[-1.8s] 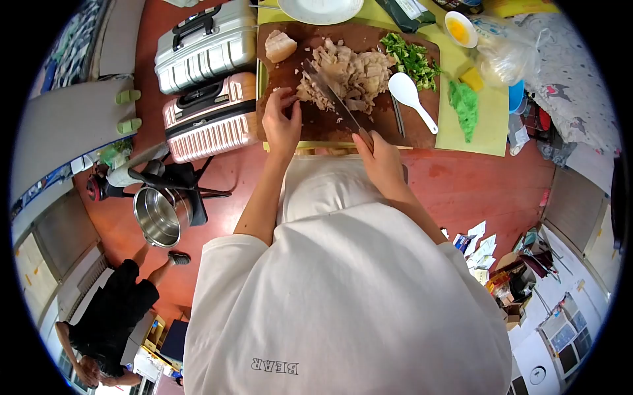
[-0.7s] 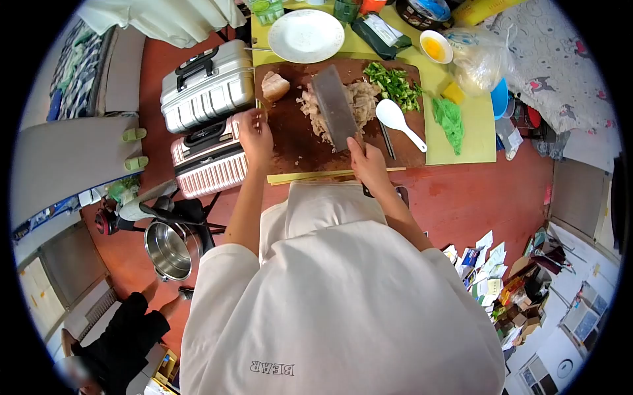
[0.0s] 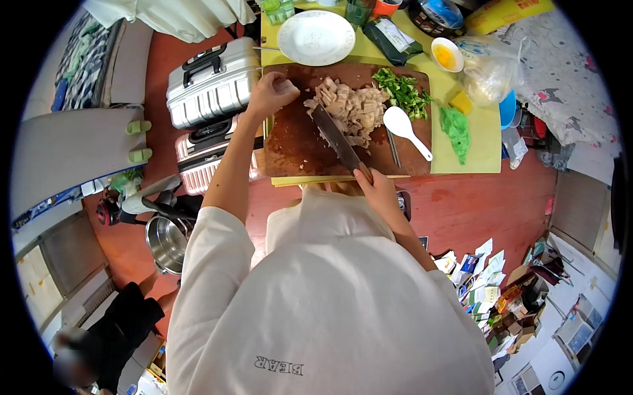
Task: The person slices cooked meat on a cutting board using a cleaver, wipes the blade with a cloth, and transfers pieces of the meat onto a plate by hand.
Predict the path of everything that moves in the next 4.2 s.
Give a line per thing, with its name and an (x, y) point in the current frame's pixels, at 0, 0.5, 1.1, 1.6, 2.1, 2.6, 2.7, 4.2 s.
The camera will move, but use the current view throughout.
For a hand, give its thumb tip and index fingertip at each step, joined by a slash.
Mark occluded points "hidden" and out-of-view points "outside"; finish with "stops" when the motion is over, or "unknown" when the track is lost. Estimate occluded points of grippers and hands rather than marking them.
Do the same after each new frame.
steel cleaver: (337, 141) (330, 141) (330, 140) (331, 141) (330, 154) (328, 153) (328, 153) (333, 149)
chunk of cooked pork: (285, 90) (295, 127) (294, 136) (296, 137) (301, 155) (299, 154) (299, 154) (301, 147)
left hand: (295, 93)/(281, 79) (290, 120)/(287, 110) (285, 136)/(281, 128) (290, 147)/(285, 131) (295, 168)/(287, 150) (294, 166)/(285, 146) (294, 165)/(285, 146) (296, 154)/(287, 141)

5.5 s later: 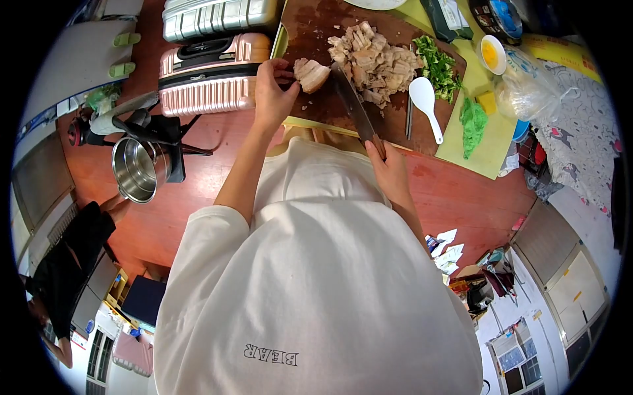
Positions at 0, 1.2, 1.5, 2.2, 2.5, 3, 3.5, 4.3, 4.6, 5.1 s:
steel cleaver: (353, 104) (320, 82) (306, 71) (316, 76) (314, 70) (336, 87) (363, 95) (369, 105) (370, 107) (363, 100)
chunk of cooked pork: (311, 75) (315, 76) (316, 75) (319, 78) (315, 78) (301, 85) (304, 89) (319, 21) stops
left hand: (297, 82)/(286, 63) (303, 74)/(297, 70) (303, 74)/(297, 70) (304, 76)/(297, 69) (306, 76)/(299, 69) (294, 86)/(288, 78) (300, 87)/(291, 79) (321, 10)/(312, 2) (317, 58)/(309, 46) (284, 51)/(296, 61)
right hand: (368, 143)/(374, 152) (352, 120)/(369, 126) (336, 105)/(355, 112) (345, 112)/(363, 118) (336, 104)/(353, 114) (360, 125)/(372, 132) (380, 142)/(386, 150) (382, 154)/(386, 158) (381, 155)/(385, 160) (375, 147)/(383, 156)

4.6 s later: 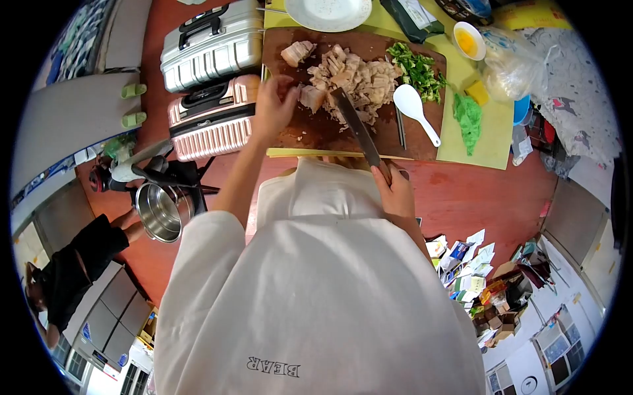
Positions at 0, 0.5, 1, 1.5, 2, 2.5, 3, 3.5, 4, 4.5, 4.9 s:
steel cleaver: (356, 126) (347, 121) (453, 147) (478, 222) (499, 202) (476, 138) (387, 119) (334, 125) (309, 129) (307, 124) (303, 121)
smaller piece of cooked pork: (313, 98) (313, 98) (313, 98) (313, 98) (313, 98) (318, 101) (301, 111) (299, 117) (304, 118) stops
green cloth: (467, 120) (467, 120) (467, 120) (473, 133) (491, 128) (482, 123) (472, 117) stops
left hand: (298, 91)/(290, 81) (265, 92)/(278, 98) (421, 115)/(432, 99) (472, 127)/(480, 124) (482, 132)/(485, 121) (331, 104)/(332, 93) (299, 129)/(298, 121) (288, 125)/(283, 113) (301, 130)/(294, 114) (302, 131)/(294, 114) (299, 125)/(292, 116)
right hand: (374, 169)/(381, 174) (365, 163)/(377, 170) (442, 187)/(433, 200) (461, 243)/(448, 251) (484, 226)/(471, 236) (467, 179)/(459, 192) (401, 169)/(406, 179) (359, 161)/(372, 168) (344, 158)/(360, 165) (336, 151)/(356, 159) (337, 148)/(356, 156)

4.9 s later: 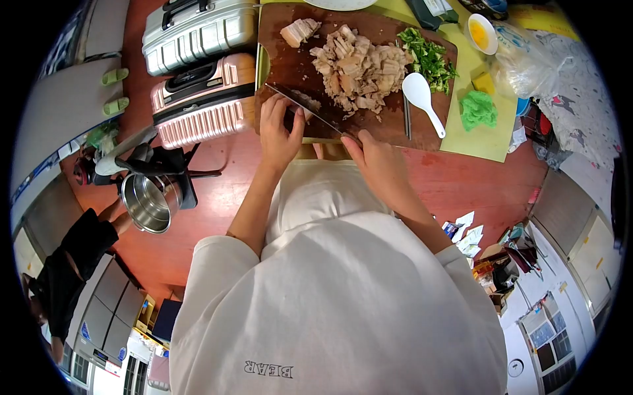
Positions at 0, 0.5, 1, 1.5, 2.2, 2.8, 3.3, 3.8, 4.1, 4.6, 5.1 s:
steel cleaver: (307, 110) (311, 109) (319, 116) (322, 82) (310, 115) (319, 119) (315, 112) (338, 92) (346, 106) (436, 130) (470, 235)
left hand: (300, 113)/(293, 103) (299, 111)/(295, 103) (299, 110)/(295, 104) (299, 110)/(297, 104) (299, 115)/(298, 104) (299, 115)/(297, 105) (299, 115)/(298, 105) (278, 111)/(279, 101) (291, 90)/(286, 75) (369, 81)/(370, 49) (469, 132)/(482, 127)
right hand: (345, 142)/(364, 149) (353, 140)/(369, 148) (357, 144)/(373, 149) (351, 116)/(363, 125) (351, 148)/(368, 154) (354, 150)/(369, 155) (346, 141)/(360, 149) (371, 131)/(376, 144) (375, 146)/(381, 155) (443, 180)/(422, 190) (453, 257)/(435, 256)

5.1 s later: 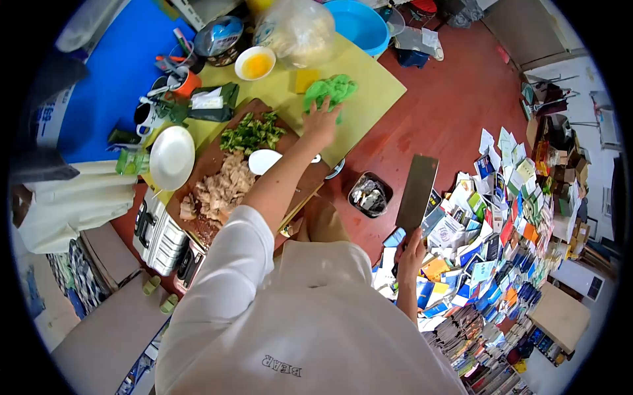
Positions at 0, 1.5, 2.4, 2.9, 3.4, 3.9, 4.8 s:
steel cleaver: (417, 194) (376, 65) (395, 115) (381, 123) (387, 133) (338, 138) (224, 252)
green cloth: (330, 93) (354, 141) (310, 134) (320, 132) (340, 118) (326, 104) (326, 104)
left hand: (332, 126)/(339, 107) (347, 126)/(366, 128) (272, 134)/(288, 133) (279, 132)/(294, 134) (309, 123)/(319, 122) (276, 221)/(277, 216) (231, 255)/(218, 253)
right hand: (421, 229)/(404, 244) (359, 138)/(368, 145) (369, 180)/(373, 180) (363, 186)/(366, 185) (371, 190)/(371, 190) (351, 198)/(353, 196) (250, 256)/(265, 249)

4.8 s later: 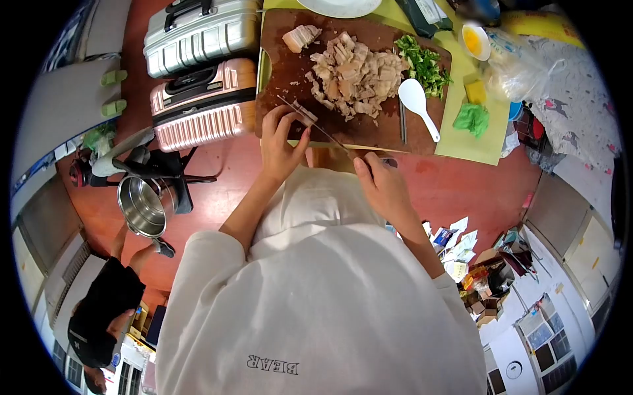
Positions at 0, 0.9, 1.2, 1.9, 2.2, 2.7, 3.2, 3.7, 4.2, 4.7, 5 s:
steel cleaver: (315, 123) (312, 123) (317, 129) (313, 120) (296, 111) (315, 128) (317, 130) (317, 126) (306, 120) (325, 104) (320, 112)
left hand: (305, 130)/(298, 115) (307, 127)/(299, 113) (308, 127)/(300, 112) (307, 125)/(300, 115) (306, 126)/(299, 115) (306, 127)/(299, 114) (306, 126)/(298, 114) (306, 125)/(298, 115) (306, 126)/(299, 116) (300, 126)/(291, 112) (303, 117)/(295, 109)
right hand: (356, 162)/(366, 167) (352, 157)/(362, 159) (354, 164)/(363, 165) (353, 153)/(361, 155) (332, 144)/(343, 144) (356, 164)/(364, 163) (355, 164)/(365, 166) (353, 160)/(363, 163) (338, 152)/(349, 154) (358, 144)/(363, 149) (355, 151)/(359, 155)

